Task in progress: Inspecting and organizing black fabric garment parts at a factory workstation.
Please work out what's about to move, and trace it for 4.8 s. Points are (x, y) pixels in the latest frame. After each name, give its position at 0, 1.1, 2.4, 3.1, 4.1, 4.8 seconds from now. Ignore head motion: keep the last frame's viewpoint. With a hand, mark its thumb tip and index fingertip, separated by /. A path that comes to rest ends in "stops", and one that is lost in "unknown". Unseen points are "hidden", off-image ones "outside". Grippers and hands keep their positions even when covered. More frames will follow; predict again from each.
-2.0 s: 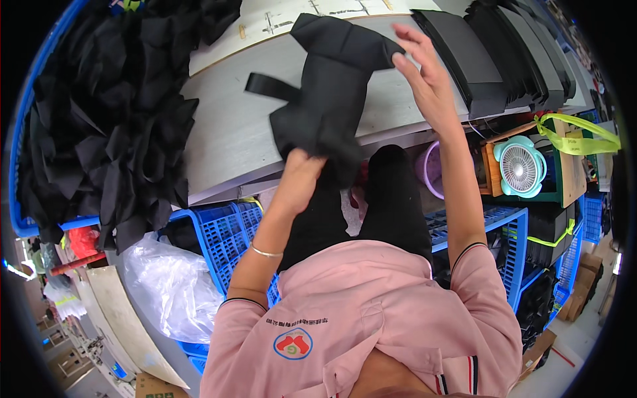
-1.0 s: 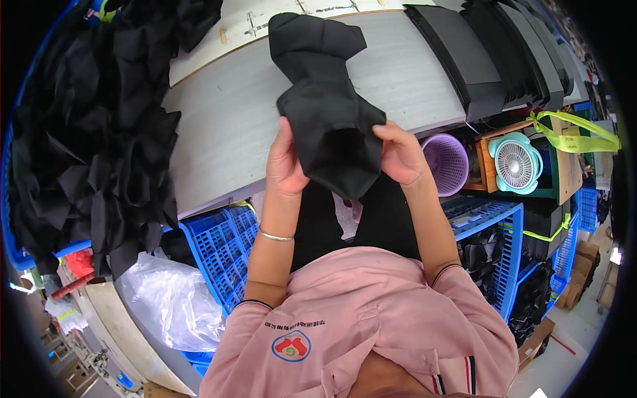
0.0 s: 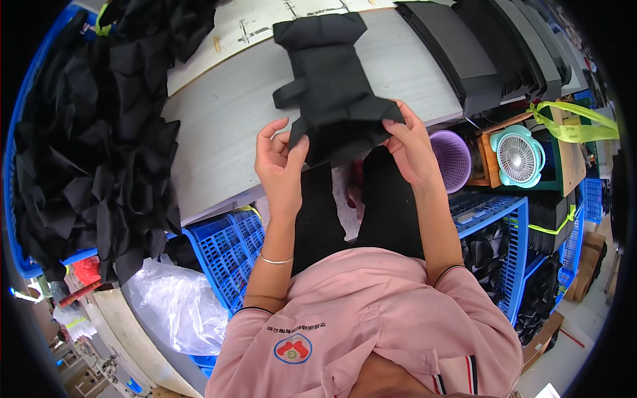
black fabric sleeve with strap loop: (333, 88) (336, 82) (354, 65) (350, 72) (350, 72) (349, 66)
flat dark gray stiffener panel: (456, 48) (456, 48) (455, 39) (433, 119) (351, 162) (386, 148)
left hand: (306, 140)/(284, 117) (333, 104)/(340, 92) (338, 81)/(327, 63) (409, 160)/(423, 160) (366, 187)/(365, 156) (331, 125)/(353, 83)
right hand: (384, 114)/(378, 101) (377, 126)/(393, 126) (442, 64)/(454, 52) (419, 178)/(426, 180) (383, 215)/(390, 182) (397, 188)/(403, 148)

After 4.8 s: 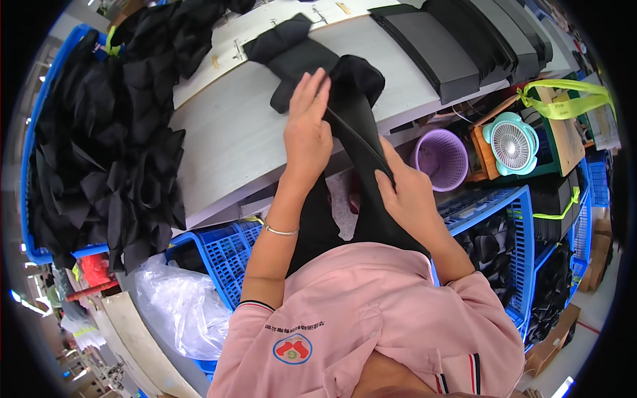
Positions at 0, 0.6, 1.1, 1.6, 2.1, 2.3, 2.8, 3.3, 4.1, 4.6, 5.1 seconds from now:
black fabric sleeve with strap loop: (312, 65) (355, 91) (362, 103) (375, 136) (379, 190) (374, 202) (354, 116) (340, 96) (330, 126) (345, 176) (401, 214)
left hand: (313, 122)/(328, 83) (356, 169)/(356, 124) (361, 164)/(347, 121) (364, 186)/(379, 147) (372, 210)/(379, 176) (366, 221)/(369, 189) (319, 181)/(312, 157) (347, 168)/(350, 171) (322, 215)/(320, 205) (310, 190)/(307, 180) (330, 193)/(348, 188)
right hand: (379, 175)/(380, 135) (364, 131)/(361, 119) (392, 113)/(374, 106) (400, 133)/(381, 124) (391, 150)/(372, 147) (382, 150)/(364, 147) (337, 151)/(339, 137) (340, 158)/(336, 138) (329, 192)/(330, 183) (392, 187)/(397, 175) (414, 177)/(403, 169)

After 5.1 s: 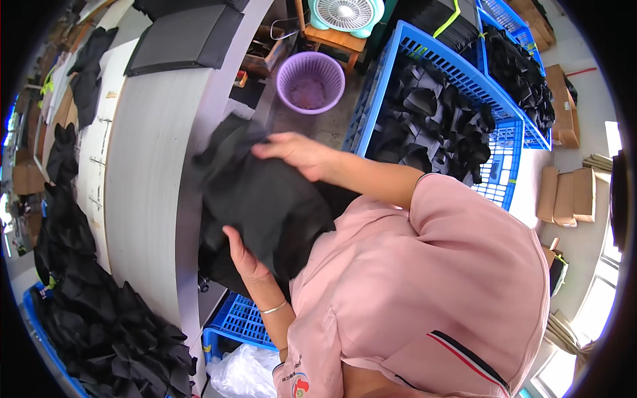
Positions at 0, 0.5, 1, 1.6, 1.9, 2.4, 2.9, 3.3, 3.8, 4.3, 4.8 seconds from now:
black fabric sleeve with strap loop: (261, 197) (416, 116) hidden hidden hidden hidden hidden hidden hidden hidden hidden
black fabric sleeve with strap loop: hidden hidden hidden (139, 234) (164, 191) (191, 196) (193, 211) (191, 202) (180, 225) (188, 250) (235, 237)
left hand: (223, 227)/(237, 204) (215, 242)/(212, 226) (144, 332)/(135, 336) (172, 245)/(167, 244) (219, 227)/(213, 227) (238, 230)/(238, 226) (230, 228)/(191, 224) (241, 229)/(191, 215) (146, 233)/(146, 229) (152, 252)/(153, 252) (202, 245)/(208, 232)
right hand: (258, 147)/(250, 148) (427, 109)/(429, 109) (286, 103)/(279, 91) (198, 228)/(187, 231) (189, 192)/(170, 184) (150, 207)/(149, 198) (160, 213)/(151, 211) (154, 201)/(152, 200) (206, 242)/(204, 239) (193, 227)/(169, 196) (181, 219)/(192, 223)

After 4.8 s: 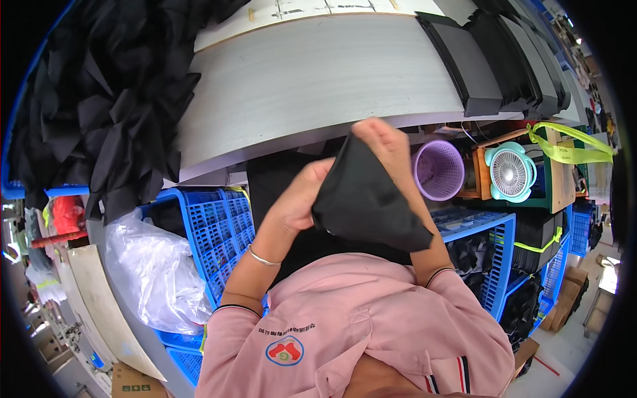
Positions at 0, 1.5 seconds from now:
black fabric sleeve with strap loop: (366, 199) (306, 142)
left hand: (341, 167)/(354, 168) (271, 157)/(297, 143)
right hand: (353, 133)/(348, 145) (365, 131)/(375, 98)

